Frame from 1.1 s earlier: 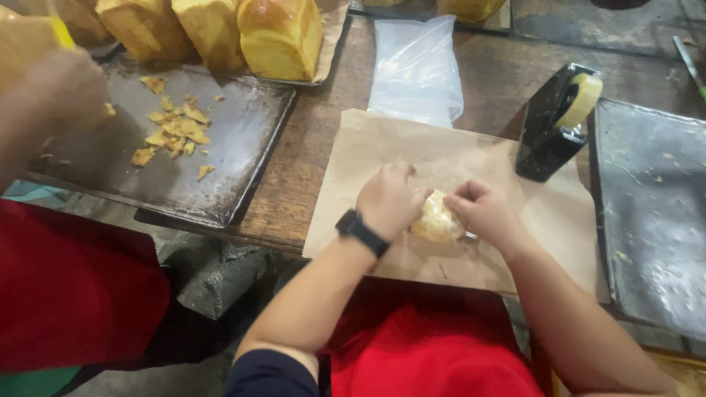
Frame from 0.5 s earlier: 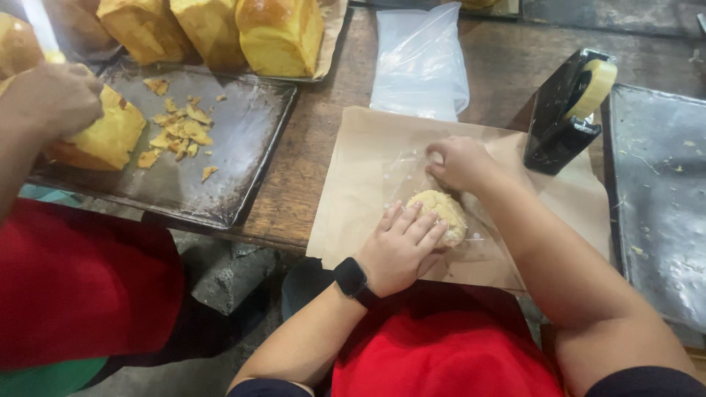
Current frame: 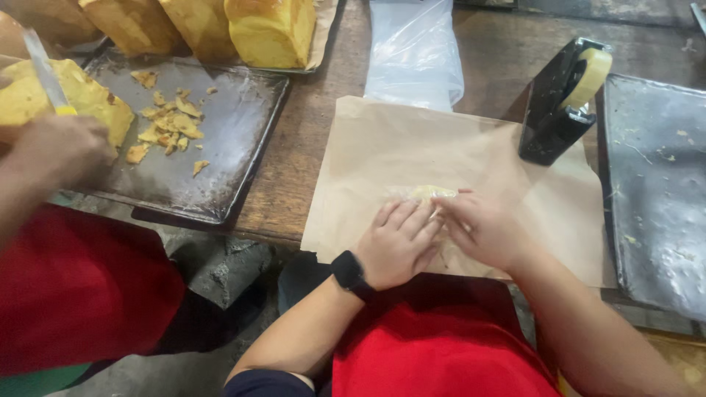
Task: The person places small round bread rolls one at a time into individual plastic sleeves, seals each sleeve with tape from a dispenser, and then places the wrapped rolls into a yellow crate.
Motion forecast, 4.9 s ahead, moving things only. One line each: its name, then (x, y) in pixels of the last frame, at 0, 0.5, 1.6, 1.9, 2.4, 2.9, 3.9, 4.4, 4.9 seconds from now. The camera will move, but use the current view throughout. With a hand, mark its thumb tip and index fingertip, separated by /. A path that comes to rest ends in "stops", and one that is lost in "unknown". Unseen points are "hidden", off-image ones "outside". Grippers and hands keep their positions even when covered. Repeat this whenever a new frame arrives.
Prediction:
bread roll in clear plastic sleeve: (428, 205) (438, 208) (439, 209) (438, 209) (443, 210) (434, 209) (457, 230) (476, 227) (474, 223)
left hand: (432, 251)/(439, 217) (431, 242)/(440, 217) (432, 242)/(442, 220) (430, 243)/(443, 220) (437, 255)/(443, 220) (429, 209)/(424, 187) (459, 238)/(465, 211) (462, 260)/(476, 239) (455, 253)/(477, 231)
right hand: (444, 223)/(435, 197) (487, 200)/(498, 189) (518, 163)/(520, 175) (467, 216)/(464, 226) (470, 239)/(468, 230) (456, 221)/(461, 201) (483, 237)/(480, 237) (563, 167)/(559, 155) (579, 122)/(574, 125)

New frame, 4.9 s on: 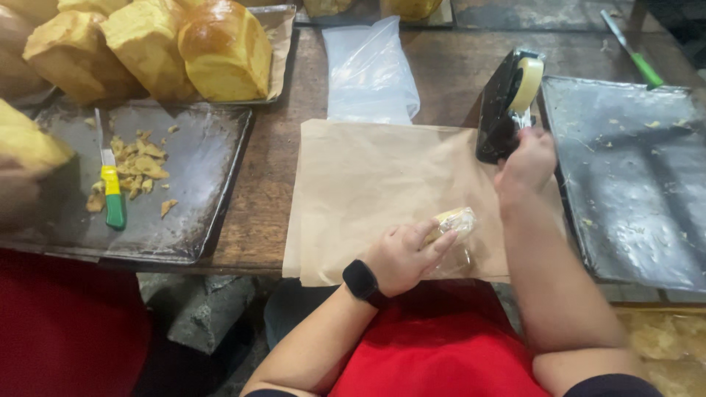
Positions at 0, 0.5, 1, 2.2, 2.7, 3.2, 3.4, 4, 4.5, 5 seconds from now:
bread roll in clear plastic sleeve: (451, 226) (453, 226) (451, 228) (439, 226) (445, 231) (450, 233) (449, 230) (439, 221) (439, 220) (507, 289)
left hand: (438, 256)/(454, 233) (435, 257)/(458, 232) (438, 242)/(433, 224) (438, 249)/(434, 225) (441, 234)/(433, 198) (441, 257)/(447, 230) (444, 252)/(447, 230) (437, 246)/(440, 222) (439, 238)/(428, 217) (396, 225)/(397, 206)
right hand: (533, 121)/(530, 124) (471, 225)/(475, 236) (457, 241)/(475, 208) (460, 241)/(459, 221) (464, 233)/(456, 207) (507, 173)/(500, 163) (533, 106)/(522, 108) (490, 153)/(491, 161) (454, 229)/(457, 227) (520, 280)/(505, 264)

